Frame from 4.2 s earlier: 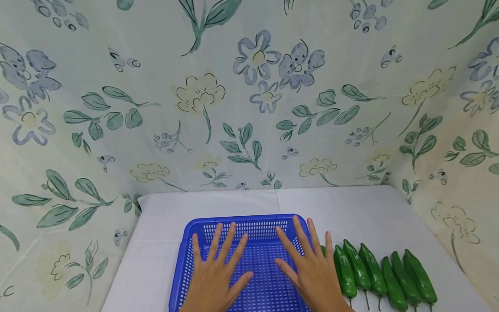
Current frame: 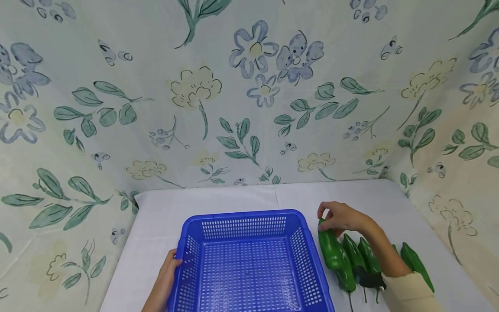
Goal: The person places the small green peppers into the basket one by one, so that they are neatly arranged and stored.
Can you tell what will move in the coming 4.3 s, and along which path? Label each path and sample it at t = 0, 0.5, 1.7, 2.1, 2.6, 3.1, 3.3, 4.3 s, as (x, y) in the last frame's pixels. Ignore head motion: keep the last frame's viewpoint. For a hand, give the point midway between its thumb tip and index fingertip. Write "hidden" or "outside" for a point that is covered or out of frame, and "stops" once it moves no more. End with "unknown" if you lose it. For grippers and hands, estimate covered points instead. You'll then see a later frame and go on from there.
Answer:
small green pepper: (329, 245) (315, 239) (248, 261) (233, 268) (220, 270) (211, 273) (211, 274) (206, 271)
right hand: (323, 226) (307, 218) (242, 243) (228, 250) (217, 252) (211, 254) (210, 254) (239, 230)

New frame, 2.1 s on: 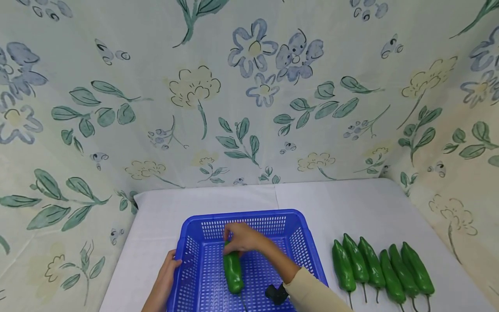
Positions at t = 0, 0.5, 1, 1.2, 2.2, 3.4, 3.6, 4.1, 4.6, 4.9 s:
small green pepper: (232, 269) (219, 271) (211, 274) (210, 275) (205, 272) stops
right hand: (228, 251) (217, 252) (210, 255) (210, 254) (239, 230) (338, 230) (339, 238) (337, 248) (339, 248) (338, 244)

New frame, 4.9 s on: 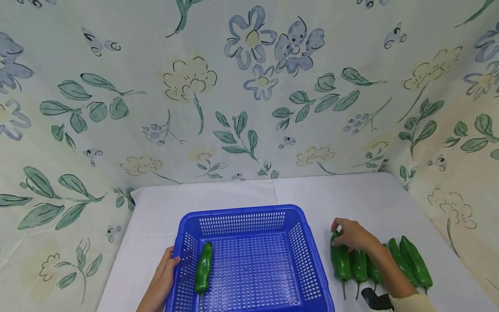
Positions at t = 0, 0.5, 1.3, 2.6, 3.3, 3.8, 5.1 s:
small green pepper: (340, 257) (339, 246) (322, 234) (266, 244) (246, 252) (234, 257) (223, 263)
right hand: (337, 240) (336, 228) (316, 215) (260, 226) (239, 236) (229, 241) (224, 240)

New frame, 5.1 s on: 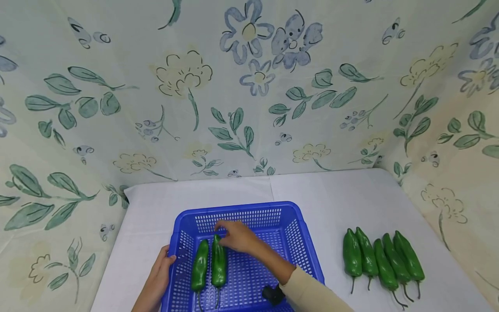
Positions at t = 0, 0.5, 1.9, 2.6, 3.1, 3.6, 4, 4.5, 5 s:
small green pepper: (352, 253) (352, 253) (350, 251) (350, 254) (348, 249) (345, 239) (334, 234) (305, 233) (275, 240)
right hand: (220, 238) (254, 222) (353, 234) (349, 240) (347, 236) (342, 226) (330, 221) (299, 222) (270, 229)

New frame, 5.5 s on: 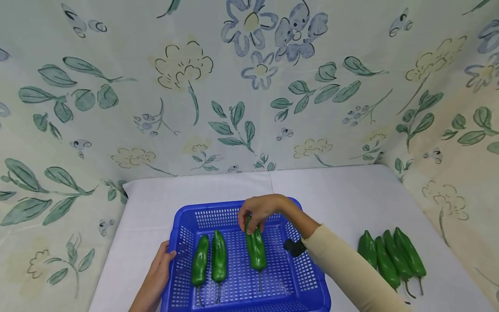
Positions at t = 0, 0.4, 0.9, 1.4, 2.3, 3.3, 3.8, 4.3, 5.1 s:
small green pepper: (256, 245) (244, 251) (237, 256) stops
right hand: (250, 235) (239, 240) (232, 245) (232, 246) (278, 215) (361, 228) (369, 235) (365, 239) (364, 239)

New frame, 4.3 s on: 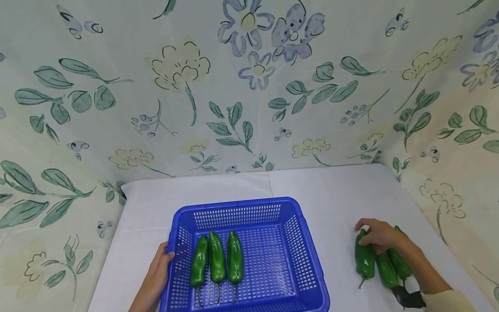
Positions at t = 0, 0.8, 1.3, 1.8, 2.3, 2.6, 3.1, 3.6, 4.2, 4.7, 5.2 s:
small green pepper: (365, 256) (364, 255) (357, 247) (348, 240) (335, 231) (321, 227) (304, 223) (281, 232) (261, 241) (254, 249) (245, 257)
right hand: (364, 238) (362, 237) (356, 230) (346, 222) (331, 212) (320, 209) (301, 206) (278, 216) (258, 228) (250, 237) (240, 243)

